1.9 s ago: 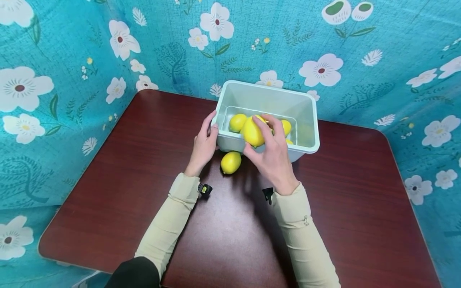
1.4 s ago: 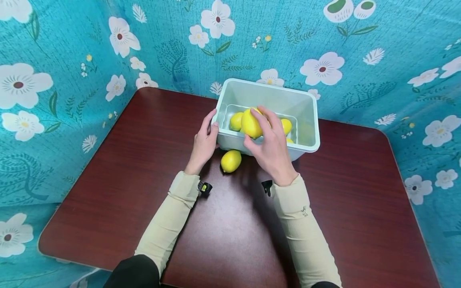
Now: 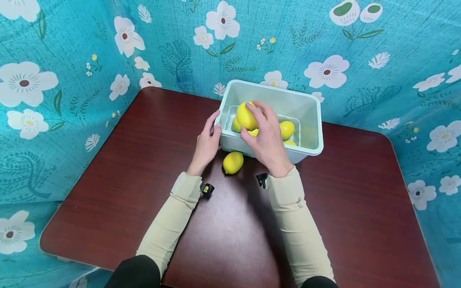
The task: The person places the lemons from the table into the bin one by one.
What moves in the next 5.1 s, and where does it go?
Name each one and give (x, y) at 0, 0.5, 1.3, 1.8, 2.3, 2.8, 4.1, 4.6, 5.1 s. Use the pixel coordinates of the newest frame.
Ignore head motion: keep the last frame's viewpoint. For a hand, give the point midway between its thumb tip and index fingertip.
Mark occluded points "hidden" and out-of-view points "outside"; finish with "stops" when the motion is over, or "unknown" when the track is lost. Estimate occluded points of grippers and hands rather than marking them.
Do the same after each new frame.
right hand: (247, 115) (245, 115) (247, 117) (249, 122) (249, 126) (247, 136) (231, 167) (235, 167) (235, 172)

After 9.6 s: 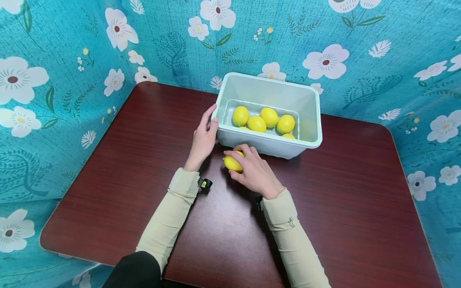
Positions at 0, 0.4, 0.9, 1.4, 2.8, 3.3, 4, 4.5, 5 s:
yellow lemon: (234, 161) (234, 159) (234, 157) (236, 153) (248, 140) (252, 134) (267, 126) (291, 123) (297, 124)
right hand: (231, 163) (231, 160) (231, 155) (234, 153) (247, 140) (251, 135) (267, 125) (292, 121) (299, 121)

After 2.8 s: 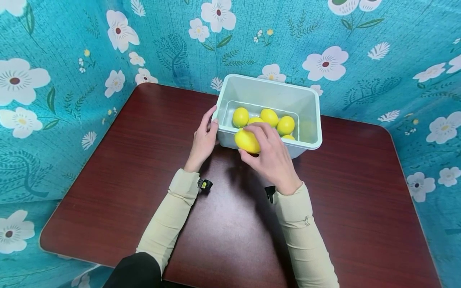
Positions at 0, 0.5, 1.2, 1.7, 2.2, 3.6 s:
yellow lemon: (248, 141) (252, 135) (268, 127) (291, 125) (297, 125) hidden
right hand: (247, 141) (251, 136) (267, 126) (292, 122) (299, 122) (307, 127)

